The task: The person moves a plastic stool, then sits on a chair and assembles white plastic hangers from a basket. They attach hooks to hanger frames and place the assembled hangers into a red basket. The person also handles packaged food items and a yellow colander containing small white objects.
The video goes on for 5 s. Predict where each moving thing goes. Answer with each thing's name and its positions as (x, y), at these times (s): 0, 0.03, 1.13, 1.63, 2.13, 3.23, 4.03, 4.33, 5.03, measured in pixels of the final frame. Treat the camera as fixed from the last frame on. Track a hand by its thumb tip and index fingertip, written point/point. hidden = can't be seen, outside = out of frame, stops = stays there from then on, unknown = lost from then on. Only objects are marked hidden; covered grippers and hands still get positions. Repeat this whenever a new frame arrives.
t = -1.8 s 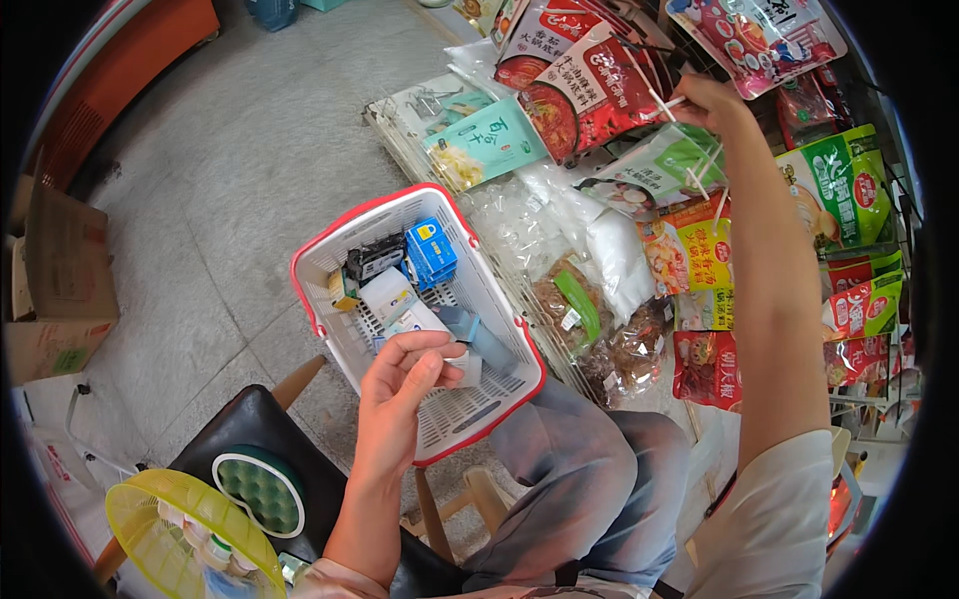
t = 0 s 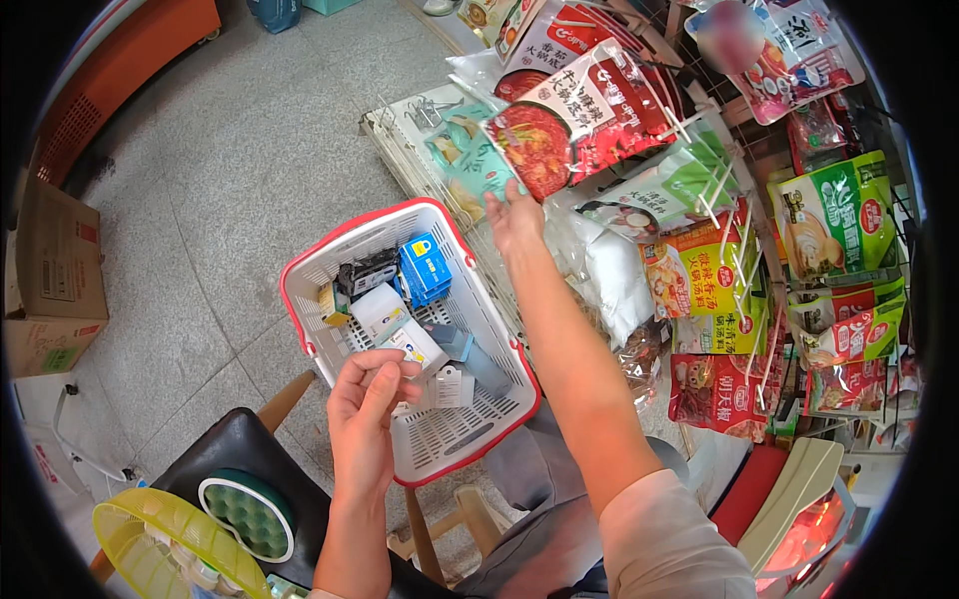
teal dried lily pouch: (475, 168) (472, 162) (563, 254) (609, 172) (627, 168) (629, 153) (629, 153) (629, 153) hidden
teal dried lily pouch: (476, 125) (476, 125) (476, 125) (476, 125) (476, 125) (467, 143) (518, 329) (586, 258) (608, 178)
left hand: (388, 366)/(397, 357) (388, 365)/(397, 356) (383, 356)/(392, 346) (380, 357)/(390, 347) (388, 357)/(398, 348) (403, 370)/(408, 364) (471, 398)/(441, 337) (467, 394)/(437, 329) (469, 392)/(449, 340)
right hand: (513, 184)/(510, 181) (506, 183)/(503, 181) (596, 258)/(577, 256) (641, 192)/(633, 198) (643, 193)/(633, 196) (487, 168)/(483, 168) (546, 309)/(534, 295) (608, 234)/(606, 221) (620, 176)/(627, 179)

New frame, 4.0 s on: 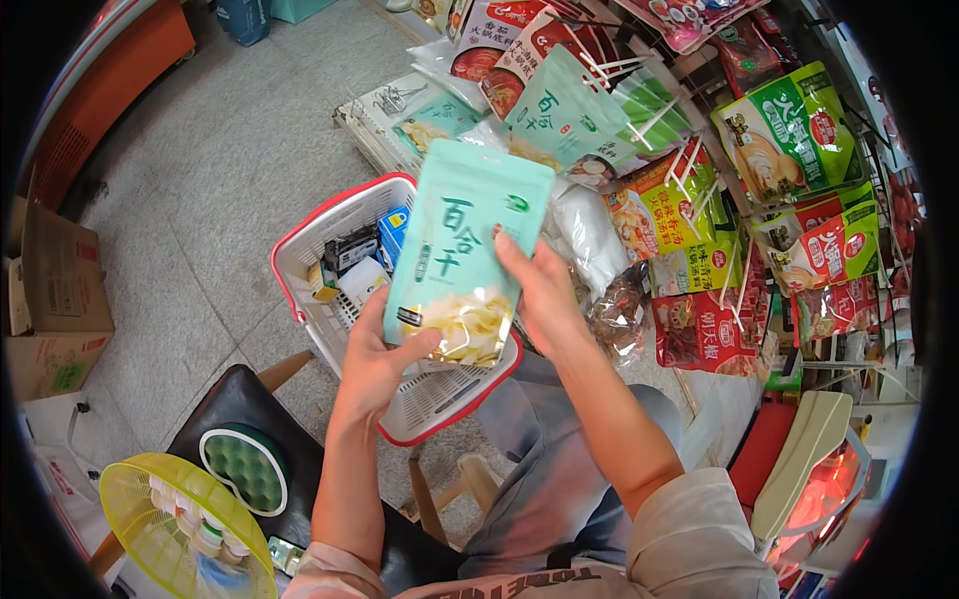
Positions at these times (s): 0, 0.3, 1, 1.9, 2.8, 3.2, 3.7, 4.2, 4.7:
teal dried lily pouch: (468, 252) (517, 182) (551, 128) (553, 118) (553, 118) (553, 118) hidden hidden hidden
teal dried lily pouch: (435, 124) (435, 124) (435, 124) (438, 129) (395, 282) (442, 298) (546, 142) (549, 132) (550, 127)
left hand: (440, 329)/(413, 281) (434, 321)/(407, 273) (436, 321)/(419, 283) (411, 324)/(398, 302) (375, 309)/(365, 282) (419, 341)/(398, 289) (374, 297)/(364, 277) (371, 300)/(365, 281) (379, 297)/(371, 280)
right hand: (499, 242)/(492, 235) (552, 173)/(552, 164) (568, 128)/(577, 132) (444, 146)/(445, 149) (435, 349)/(435, 349) (473, 282)/(463, 271) (549, 146)/(561, 138) (554, 132)/(567, 128) (492, 343)/(505, 313)

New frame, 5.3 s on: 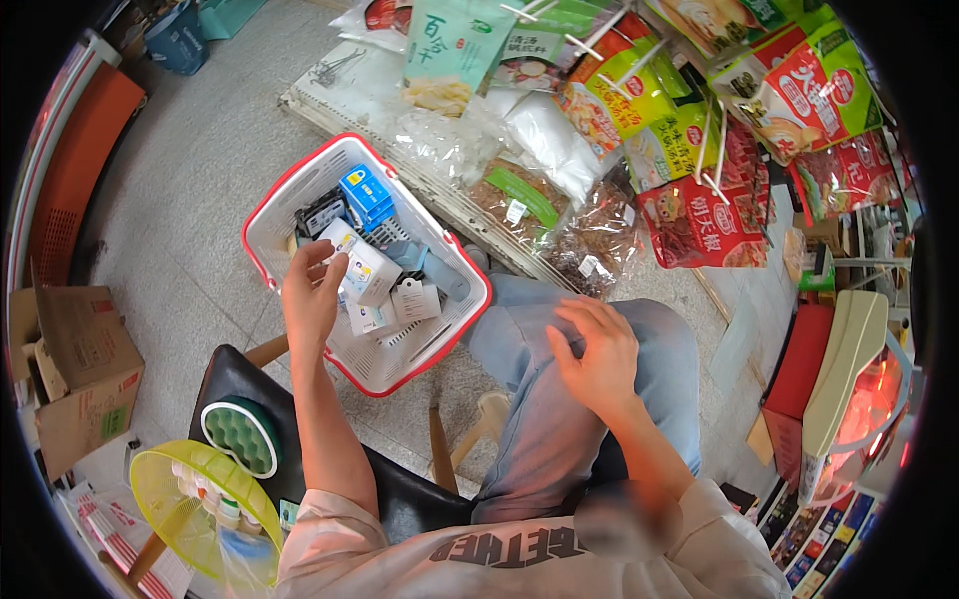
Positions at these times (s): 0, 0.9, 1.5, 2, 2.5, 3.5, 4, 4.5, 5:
white basket with red rim: (367, 264) (360, 267) (367, 263) (354, 257) (344, 269) (311, 265) stops
yellow colander with small white jars: (205, 517) (205, 517) (205, 517) (205, 517) (205, 517) (205, 517) (205, 517) (194, 487) (182, 534)
clear plastic bag with blue contents: (244, 550) (244, 550) (244, 550) (244, 550) (244, 550) (244, 550) (244, 550) (220, 527) (219, 582)
left hand: (343, 258)/(330, 245) (228, 283)/(222, 278) (236, 285)/(230, 279) (239, 283)/(238, 272) (246, 281)/(241, 273) (371, 262)/(364, 252) (421, 459)/(406, 447) (245, 515)/(249, 488) (272, 584)/(257, 554)
right hand: (556, 331)/(565, 312) (423, 357)/(433, 360) (441, 339)/(451, 334) (425, 328)/(427, 331) (434, 325)/(436, 321) (710, 426)/(720, 393) unknown

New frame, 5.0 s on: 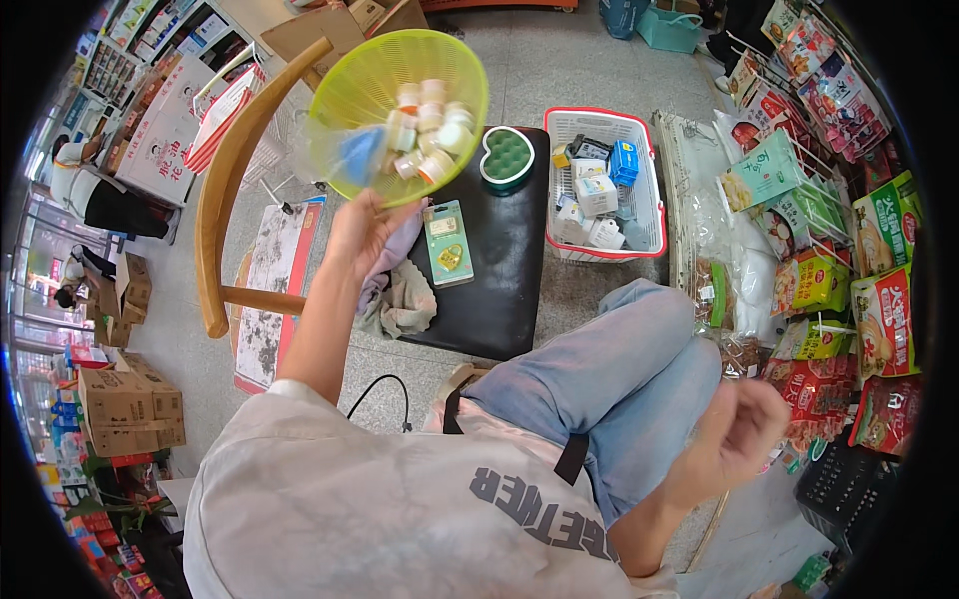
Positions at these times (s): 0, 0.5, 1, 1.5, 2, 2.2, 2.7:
yellow colander with small white jars: (399, 118) (662, 303) (686, 360) (711, 366) stops
clear plastic bag with blue contents: (352, 154) (598, 273) (677, 326) (683, 369) (683, 384) stops
left hand: (385, 197)/(399, 188) (564, 354)/(580, 320) (637, 341)/(663, 297) (646, 424)/(681, 407) (632, 427)/(643, 407) (654, 427)/(654, 405) (630, 399)/(633, 386)
right hand: (725, 390)/(744, 383) (705, 393)/(713, 363) (680, 464)/(696, 434) (731, 461)/(758, 447) (709, 396)/(706, 399) stops

